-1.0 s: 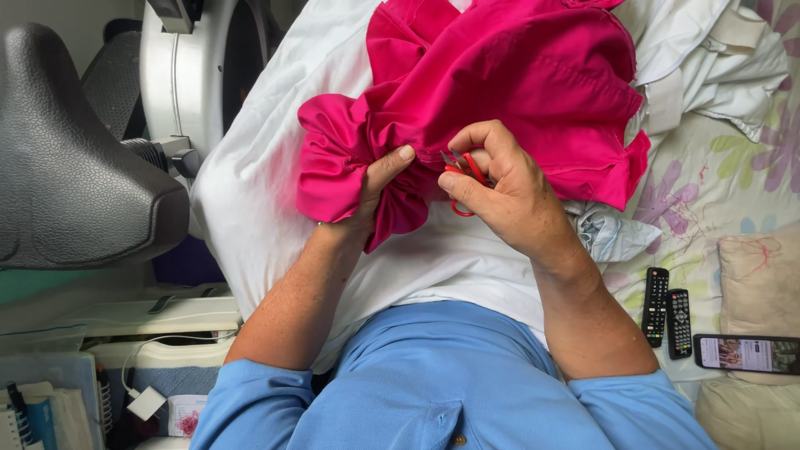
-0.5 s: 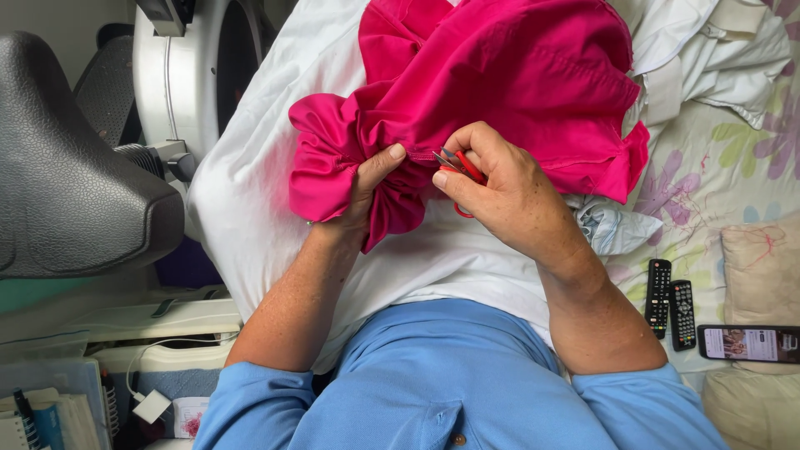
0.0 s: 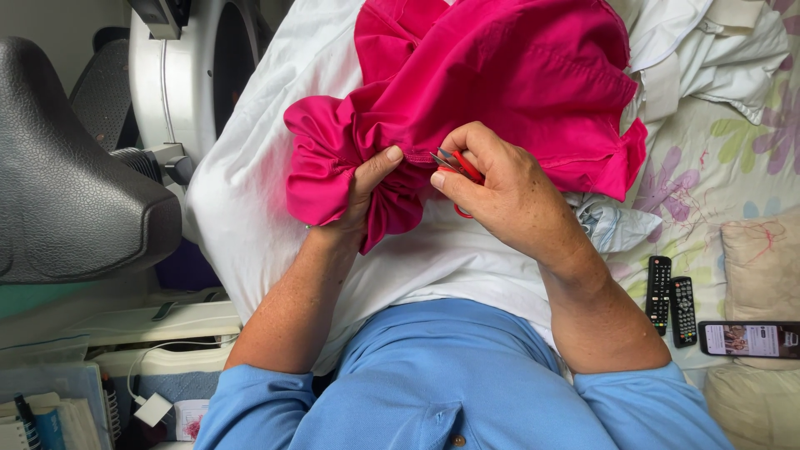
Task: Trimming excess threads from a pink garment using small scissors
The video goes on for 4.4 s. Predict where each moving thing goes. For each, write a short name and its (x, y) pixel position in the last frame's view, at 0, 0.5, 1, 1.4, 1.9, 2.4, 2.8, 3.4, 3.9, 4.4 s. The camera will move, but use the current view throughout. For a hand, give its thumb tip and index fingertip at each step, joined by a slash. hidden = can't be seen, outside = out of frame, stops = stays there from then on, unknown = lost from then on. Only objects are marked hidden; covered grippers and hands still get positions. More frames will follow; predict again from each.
small red scissors: (459, 167) (460, 168) (460, 169) (460, 168) (455, 169) (452, 168) (453, 178) (453, 177) (477, 161) (469, 165)
left hand: (368, 156)/(361, 137) (412, 135)/(398, 106) (421, 139)/(403, 106) (419, 139)/(403, 108) (425, 138)/(401, 108) (429, 139)/(407, 115) (427, 137)/(406, 112) (373, 152)/(363, 135) (412, 138)/(397, 109) (416, 140)/(403, 110)
right hand: (442, 179)/(441, 161) (445, 176)/(442, 158) (444, 175)/(440, 157) (445, 173)/(441, 155) (437, 177)/(438, 153) (432, 170)/(438, 148) (432, 174)/(436, 149) (432, 172)/(439, 147) (452, 155)/(458, 134) (451, 169)/(455, 147)

